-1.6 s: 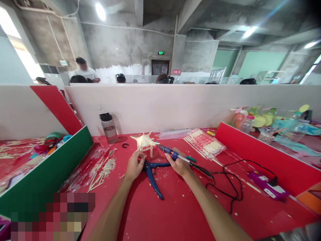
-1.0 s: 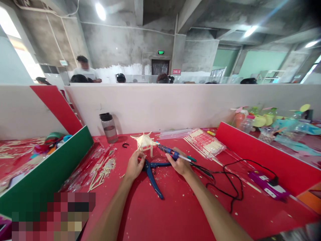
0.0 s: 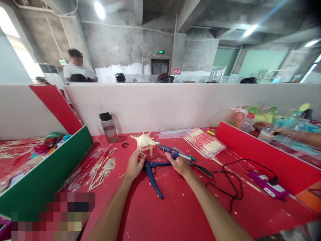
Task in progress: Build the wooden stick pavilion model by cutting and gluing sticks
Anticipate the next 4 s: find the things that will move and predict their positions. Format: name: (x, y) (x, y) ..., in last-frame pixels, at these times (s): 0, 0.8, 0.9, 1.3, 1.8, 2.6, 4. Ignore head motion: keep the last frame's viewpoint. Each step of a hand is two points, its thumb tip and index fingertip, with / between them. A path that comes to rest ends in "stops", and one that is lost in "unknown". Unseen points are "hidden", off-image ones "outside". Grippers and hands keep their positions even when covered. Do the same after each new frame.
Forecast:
blue hot glue gun: (171, 151) (172, 150) (172, 150) (176, 145) (177, 145) (187, 139) (183, 146)
right hand: (167, 153)/(168, 156) (169, 152)/(169, 154) (168, 152)/(169, 155) (173, 147)/(174, 149) (173, 147)/(172, 154) (181, 146)/(182, 148) (187, 151)/(188, 147)

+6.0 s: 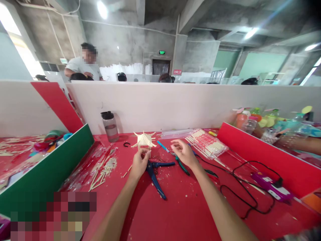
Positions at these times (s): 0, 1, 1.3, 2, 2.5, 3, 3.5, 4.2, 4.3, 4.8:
left hand: (150, 151)/(150, 154) (153, 149)/(153, 152) (155, 148)/(154, 151) stops
right hand: (173, 146)/(171, 144) (158, 150)/(150, 142) (158, 150)/(150, 140) (159, 149)/(149, 142) stops

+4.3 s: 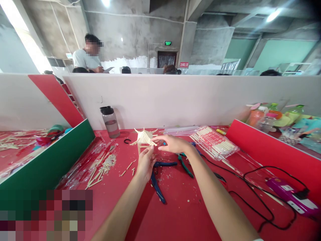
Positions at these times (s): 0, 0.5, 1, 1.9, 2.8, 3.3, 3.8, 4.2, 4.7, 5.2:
left hand: (155, 146)/(154, 148) (155, 146)/(154, 147) (157, 148)/(155, 148) (157, 146)/(156, 149) (162, 151)/(158, 154) (162, 157)/(157, 167) (130, 154)/(133, 153) (130, 151)/(127, 157) (131, 154)/(126, 157) (130, 152)/(124, 155)

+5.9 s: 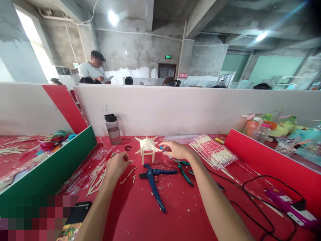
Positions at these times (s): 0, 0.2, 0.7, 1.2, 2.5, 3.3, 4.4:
short wooden stick: hidden hidden hidden hidden hidden (139, 160) (150, 157)
left hand: (131, 160)/(127, 162) (132, 160)/(126, 162) (130, 160)/(126, 162) (128, 161)/(127, 164) (131, 174)/(132, 174) (138, 165)/(140, 167) (157, 158)/(153, 163)
right hand: (164, 154)/(157, 146) (165, 154)/(158, 147) (166, 154)/(160, 147) (165, 154)/(159, 147) (166, 157)/(159, 148) (164, 155)/(158, 150) (164, 159)/(160, 157)

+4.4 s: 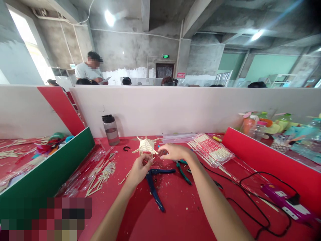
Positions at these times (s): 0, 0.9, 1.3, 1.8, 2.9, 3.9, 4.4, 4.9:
dark blue cutter: (151, 183) (150, 179) (149, 177) (149, 175) (150, 168) (153, 165) stops
short wooden stick: (148, 157) (140, 158) (139, 154) (132, 148) (138, 153) (145, 154) (146, 155) (143, 153)
left hand: (155, 158)/(151, 163) (144, 159)/(141, 164) (142, 158)/(138, 163) (135, 149)/(133, 154) (143, 153)/(140, 159) (147, 157)/(146, 162) (148, 157)/(147, 162) (145, 157)/(144, 161)
right hand: (162, 158)/(158, 157) (147, 195)/(152, 167) (154, 187)/(153, 169) (150, 180)/(146, 168) (153, 174)/(148, 162) (156, 168)/(153, 172) stops

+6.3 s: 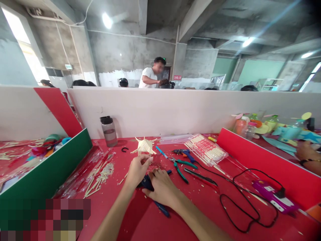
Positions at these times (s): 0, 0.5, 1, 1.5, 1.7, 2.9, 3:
right hand: (144, 191)/(148, 177) (159, 163)/(157, 152) (157, 158)/(153, 151) (156, 158)/(152, 153) stops

